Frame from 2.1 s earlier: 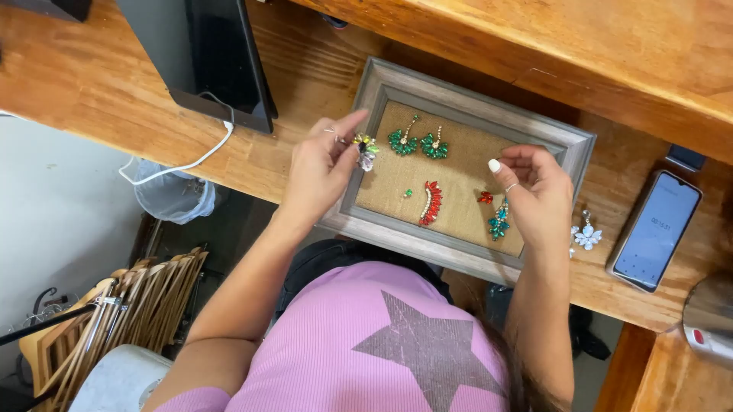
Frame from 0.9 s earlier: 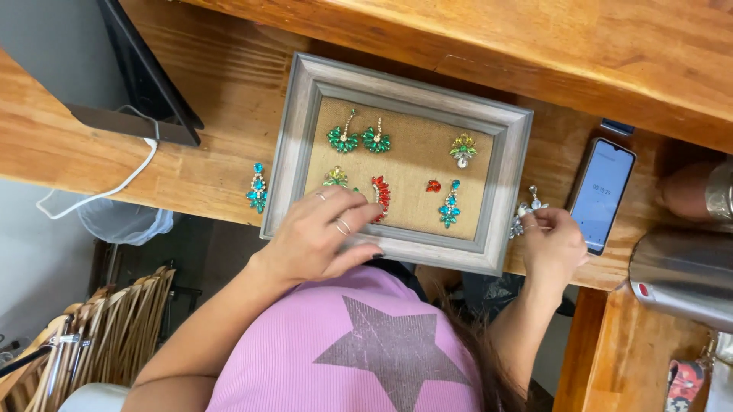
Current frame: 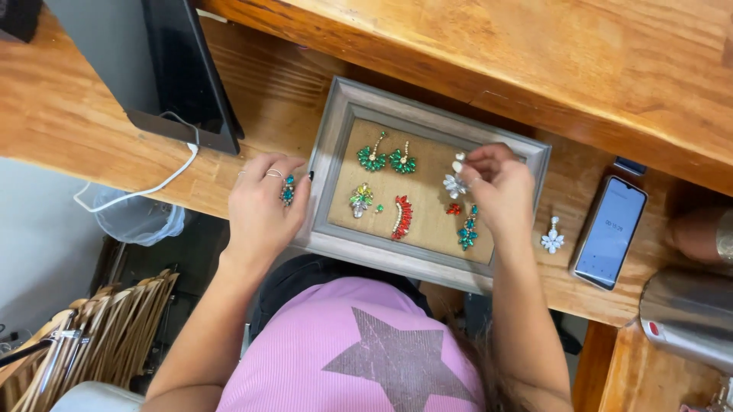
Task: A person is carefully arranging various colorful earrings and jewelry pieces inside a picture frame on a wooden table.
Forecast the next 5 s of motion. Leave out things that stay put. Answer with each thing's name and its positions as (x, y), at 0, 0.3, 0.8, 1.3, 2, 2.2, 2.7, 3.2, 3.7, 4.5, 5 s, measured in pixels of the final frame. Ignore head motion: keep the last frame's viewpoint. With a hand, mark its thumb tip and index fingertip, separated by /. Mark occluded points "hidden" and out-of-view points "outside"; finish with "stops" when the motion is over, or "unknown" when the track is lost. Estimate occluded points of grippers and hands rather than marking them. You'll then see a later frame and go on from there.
yellow-green crystal earring: (361, 200) (361, 200) (361, 200) (361, 200) (361, 200) (361, 200) (361, 200) (361, 200) (361, 200) (299, 173) (277, 171)
teal crystal drop earring: (287, 190) (285, 187) (292, 185) (322, 192) (429, 230) stops
clear crystal flower earring: (455, 181) (439, 172) (437, 177) stops
clear crystal flower earring: (552, 238) (552, 238) (552, 238) (552, 238) (552, 238) (552, 238) (560, 241) (486, 237) stops
left hand: (304, 175)/(303, 162) (295, 189)/(281, 167) (291, 185)/(287, 178) (322, 175)/(320, 165) (434, 207)/(437, 199) (429, 215)/(429, 203) (352, 196)/(356, 195) (332, 191)/(333, 184) (329, 195)/(329, 179) (305, 176)/(314, 160) (269, 170)/(273, 154)
right hand: (466, 170)/(472, 157) (448, 162)/(456, 155) (475, 190)/(483, 179) (554, 231)/(567, 225) (590, 257)/(597, 248) (573, 232)/(580, 231) (572, 230)/(582, 230) (493, 225)/(495, 221) (496, 229)/(506, 219) (485, 236)/(490, 237) (499, 229)/(506, 224)

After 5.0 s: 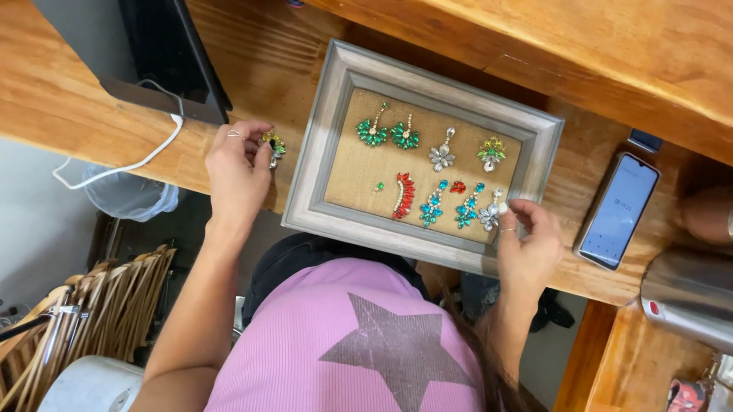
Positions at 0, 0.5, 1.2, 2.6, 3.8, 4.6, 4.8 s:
yellow-green crystal earring: (491, 153) (491, 153) (491, 153) (491, 153) (491, 153) (516, 157) (579, 169)
green fan-shaped earring: (372, 130) (372, 130) (372, 130) (372, 130) (372, 130) (391, 124) (388, 129)
curved red crystal ear cuff: (404, 196) (404, 196) (404, 196) (275, 177) hidden (285, 163) (285, 163)
teal crystal drop earring: (468, 207) (468, 207) (468, 207) (528, 224) hidden hidden (538, 241)
clear crystal flower earring: (490, 213) (492, 205) (543, 213) hidden hidden (569, 228) (569, 228)
left hand: (264, 147)/(268, 129) (315, 177)/(316, 161) (416, 213)/(412, 174) (276, 185)/(281, 152) (348, 162)/(362, 137) (381, 136)/(376, 124) (378, 135)/(368, 138)
right hand: (507, 209)/(515, 204) (496, 198)/(503, 200) (546, 215)/(550, 217) (545, 211)/(556, 213) (530, 184)/(542, 179) (518, 156)/(532, 152) (585, 168)/(601, 165)

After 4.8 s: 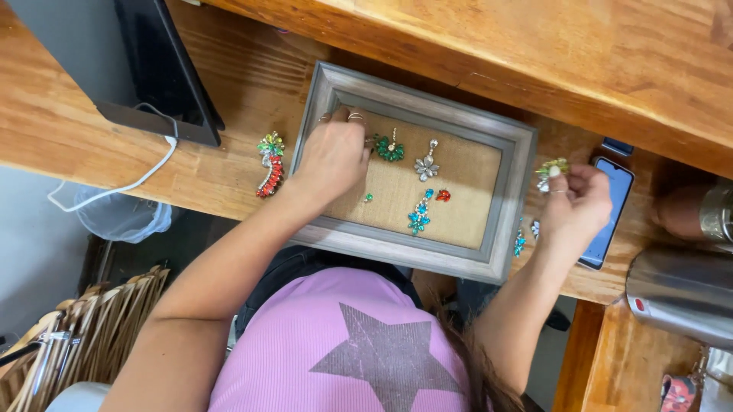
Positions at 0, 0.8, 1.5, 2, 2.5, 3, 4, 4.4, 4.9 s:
yellow-green crystal earring: (551, 173) (534, 181) stops
green fan-shaped earring: (369, 142) (335, 185) (294, 121) (287, 119) (279, 117) stops
tiny green stud earring: (368, 198) (368, 198) (368, 198) (368, 198) (368, 198) (367, 197) (404, 224) hidden hidden
teal crystal drop earring: (420, 213) (420, 213) (417, 215) (479, 221) (541, 211) (531, 200) stops
left hand: (360, 148)/(351, 152) (341, 183)/(337, 171) (292, 115)/(297, 107) (288, 117)/(295, 106) (351, 180)/(350, 166) (363, 196)/(368, 193) (400, 226)/(399, 221) (408, 233)/(418, 222) (373, 145)/(378, 130)
right hand: (557, 171)/(571, 168) (532, 193)/(541, 186) (419, 207)/(428, 207) (489, 210)/(497, 210) (558, 202)/(560, 201) (543, 198)/(543, 194) (408, 230)/(407, 223) (512, 210)/(516, 209) (531, 223)/(532, 213)

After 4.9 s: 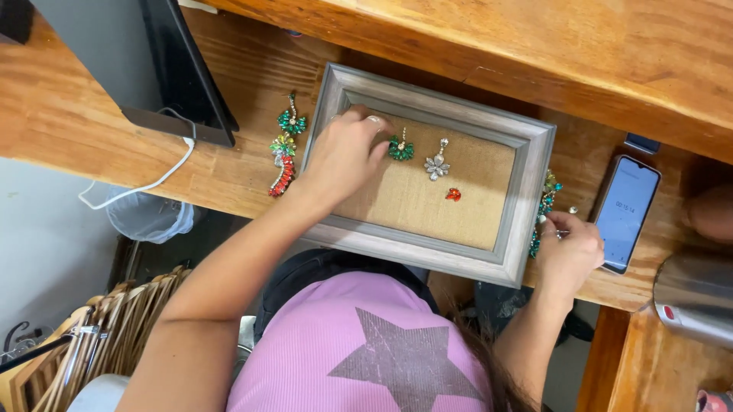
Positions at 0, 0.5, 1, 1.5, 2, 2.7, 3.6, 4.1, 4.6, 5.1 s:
green fan-shaped earring: (401, 148) (339, 153) (261, 160) (262, 172) (272, 169) stops
small red stud earring: (454, 195) (454, 195) (449, 199) (462, 204) (588, 174) (556, 166) stops
clear crystal flower earring: (436, 164) (436, 164) (436, 164) (436, 164) (436, 164) (436, 164) (453, 209) (563, 222) (551, 232) hidden
left hand: (384, 146)/(389, 131) (406, 155)/(403, 148) (275, 158)/(283, 146) (272, 169)/(280, 152) (284, 171)/(289, 160) (421, 158)/(423, 146) (470, 203)/(466, 191) (416, 231)/(435, 202) (305, 177)/(311, 166) (286, 135)/(291, 118)
right hand: (549, 226)/(550, 216) (476, 208)/(478, 195) (453, 205)/(457, 201) (466, 207)/(472, 205) (599, 184)/(597, 176) (580, 181)/(581, 171) (450, 210)/(462, 187) (564, 229)/(573, 220) (551, 240)/(564, 236) (538, 225)/(543, 219)

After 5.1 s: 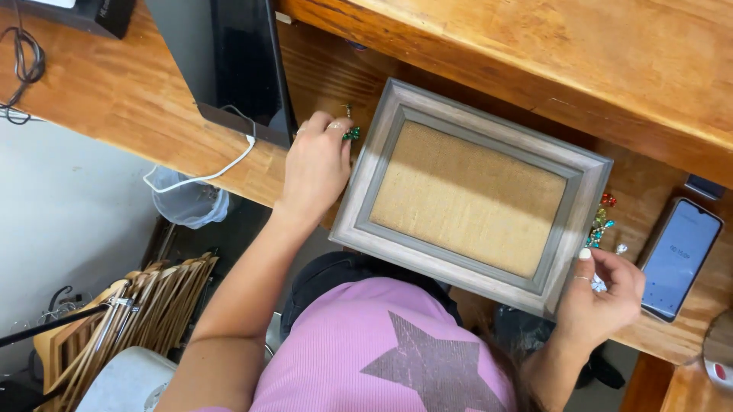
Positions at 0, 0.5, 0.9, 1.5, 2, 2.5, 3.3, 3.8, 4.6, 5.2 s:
yellow-green crystal earring: (345, 150) (345, 150) (345, 150) (345, 150) (345, 150) (345, 150) (345, 150) (348, 154) (383, 168) (410, 183)
yellow-green crystal earring: (600, 215) (600, 215) (600, 215) (600, 215) (600, 215) (613, 213) (465, 159) stops
green fan-shaped earring: (350, 130) (355, 124) (359, 118) (364, 110) (415, 169) (429, 159) stops
left hand: (343, 140)/(350, 124) (340, 120)/(344, 91) (357, 104)/(339, 84) (345, 96)/(343, 92) (417, 144)/(420, 137) (430, 138)/(436, 131) (340, 152)/(348, 132) (351, 165)/(345, 140) (370, 171)/(375, 155) (395, 192)/(406, 173)
right hand: (586, 258)/(593, 252) (568, 266)/(573, 257) (566, 256)/(568, 251) (572, 259)/(578, 257) (613, 225)/(624, 223) (616, 222)/(624, 221) (474, 161)/(475, 147) (485, 166)/(497, 149) (525, 219)/(539, 208) (592, 248)/(602, 242)

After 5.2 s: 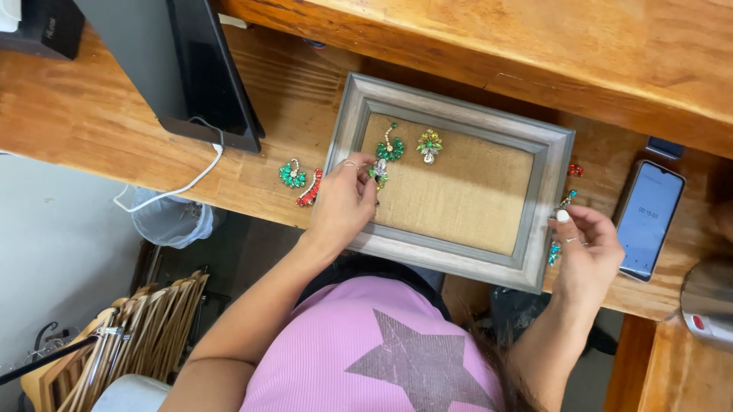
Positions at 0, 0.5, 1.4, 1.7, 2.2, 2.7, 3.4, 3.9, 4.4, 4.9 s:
curved red crystal ear cuff: (310, 189) (310, 189) (310, 189) (310, 189) (310, 189) (311, 172) (373, 193) (428, 209) (429, 197) (429, 197)
small red stud earring: (576, 169) (576, 169) (576, 169) (521, 177) (429, 191) (411, 180) stops
left hand: (367, 183)/(375, 164) (370, 184)/(374, 162) (369, 182)/(368, 162) (363, 187)/(351, 156) (303, 183)/(299, 160) (318, 186)/(311, 177) (373, 194)/(372, 191) (423, 207)/(423, 201) (296, 175)/(296, 160) (296, 182)/(297, 157)
right hand: (563, 216)/(572, 210) (602, 216)/(610, 213) (598, 173)/(606, 173) (587, 172)/(583, 168) (438, 192)/(441, 184) (426, 182)/(432, 171) (452, 203)/(449, 195) (432, 212)/(436, 207) (438, 199)/(440, 193) (517, 196)/(523, 186)

